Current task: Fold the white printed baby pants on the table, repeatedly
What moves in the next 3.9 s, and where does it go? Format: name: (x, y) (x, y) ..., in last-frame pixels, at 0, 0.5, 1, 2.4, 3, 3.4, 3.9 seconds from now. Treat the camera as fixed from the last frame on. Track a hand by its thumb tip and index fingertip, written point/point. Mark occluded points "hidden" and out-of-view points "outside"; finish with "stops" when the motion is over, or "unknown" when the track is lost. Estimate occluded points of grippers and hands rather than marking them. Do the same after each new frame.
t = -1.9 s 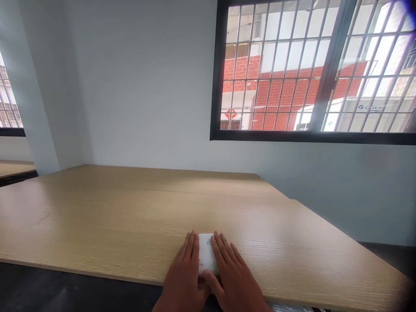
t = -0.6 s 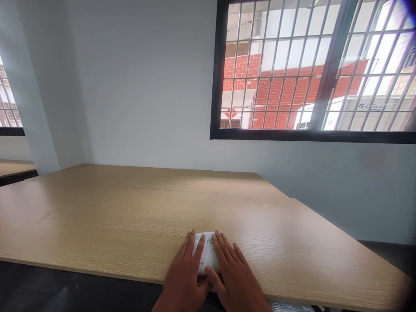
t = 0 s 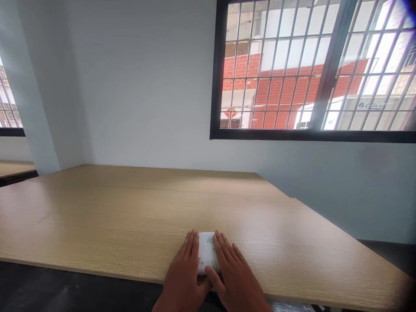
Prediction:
white printed baby pants: (207, 253) (207, 253) (207, 253) (207, 253) (207, 253) (212, 250) (210, 263)
left hand: (208, 269)/(199, 234) (210, 268)/(202, 235) (216, 269)/(205, 236) (212, 268)/(195, 235) (199, 281)/(205, 252) (201, 253)/(204, 227) (197, 273)/(199, 250)
right hand: (207, 265)/(212, 236) (207, 265)/(211, 236) (207, 267)/(209, 237) (208, 267)/(212, 238) (214, 285)/(212, 252) (221, 237)/(217, 231) (223, 260)/(217, 248)

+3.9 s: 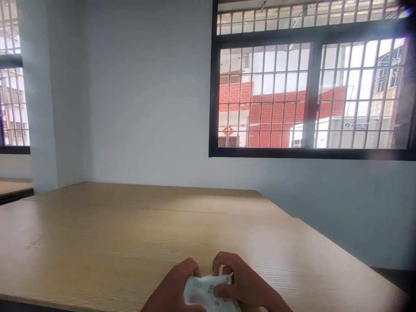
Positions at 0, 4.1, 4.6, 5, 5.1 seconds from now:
white printed baby pants: (209, 295) (218, 247) (203, 259) (215, 278) (205, 268)
left hand: (195, 308)/(198, 279) (229, 304)/(236, 269) outside/(185, 278) (147, 263)/(147, 265) (161, 240)/(156, 248)
right hand: (224, 291)/(217, 276) (227, 233)/(222, 227) (240, 256)/(240, 251) unknown

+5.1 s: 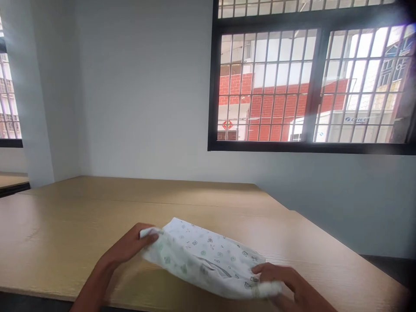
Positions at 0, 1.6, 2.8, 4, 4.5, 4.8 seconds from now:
white printed baby pants: (205, 260) (207, 232) stops
left hand: (160, 233)/(156, 241) (208, 236)/(206, 223) (210, 234)/(207, 220) (214, 239)/(216, 229) (213, 238)/(204, 221) (208, 239)/(196, 221)
right hand: (264, 276)/(259, 273) (199, 230)/(198, 223) (201, 230)/(202, 219) (196, 223)/(196, 229) (200, 232)/(203, 220) (208, 234)/(210, 220)

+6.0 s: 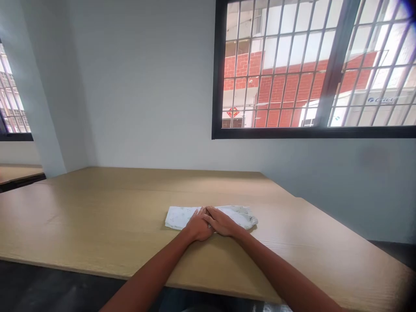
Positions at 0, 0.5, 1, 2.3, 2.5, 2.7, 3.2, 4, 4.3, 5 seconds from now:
white printed baby pants: (211, 218) (211, 218) (211, 218) (208, 255) (202, 251) (204, 243) (201, 234) stops
left hand: (217, 225)/(215, 208) (216, 225)/(206, 209) (198, 222)/(194, 209) (194, 227)/(194, 213) (203, 235)/(210, 222) (200, 202)/(205, 205) (193, 213)/(197, 210) (195, 213)/(199, 210) (193, 215)/(196, 214) (196, 212)/(199, 210)
right hand: (202, 214)/(201, 217) (210, 220)/(210, 208) (218, 221)/(219, 208) unknown

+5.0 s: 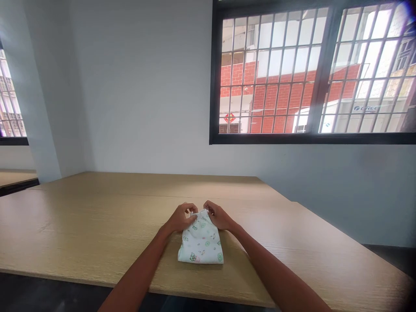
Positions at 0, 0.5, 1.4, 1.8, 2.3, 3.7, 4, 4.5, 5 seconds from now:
left hand: (195, 216)/(197, 215) (199, 213)/(199, 215) (199, 210)/(195, 214) (199, 204)/(195, 205) (194, 217)/(197, 210) (197, 216)/(197, 215) (197, 214)/(194, 219) (198, 213)/(194, 222) (189, 223)/(195, 218)
right hand: (208, 213)/(206, 213) (204, 211)/(205, 217) (204, 209)/(207, 210) (204, 203)/(209, 204) (206, 214)/(203, 212) (205, 212)/(202, 214) (205, 214)/(204, 215) (204, 215)/(202, 217) (201, 213)/(200, 217)

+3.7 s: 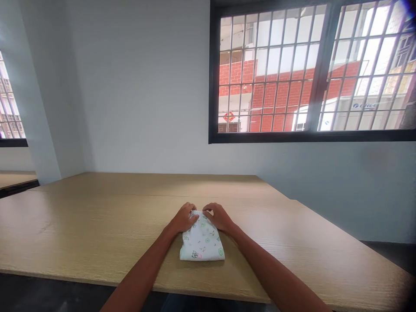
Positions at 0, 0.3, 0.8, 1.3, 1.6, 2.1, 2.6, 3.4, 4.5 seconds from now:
left hand: (197, 215)/(197, 214) (197, 213)/(194, 218) (198, 212)/(194, 220) (189, 222)/(195, 217) (191, 223)/(195, 219) (191, 223)/(195, 219) (195, 216)/(198, 214) (195, 220)/(193, 218) (198, 220)/(197, 213)
right hand: (205, 211)/(202, 213) (204, 212)/(204, 214) (204, 214)/(202, 216) (201, 212)/(199, 216) (197, 215)/(197, 220) (200, 218)/(198, 223) (201, 211)/(199, 215) (204, 217)/(202, 218) (205, 217)/(204, 216)

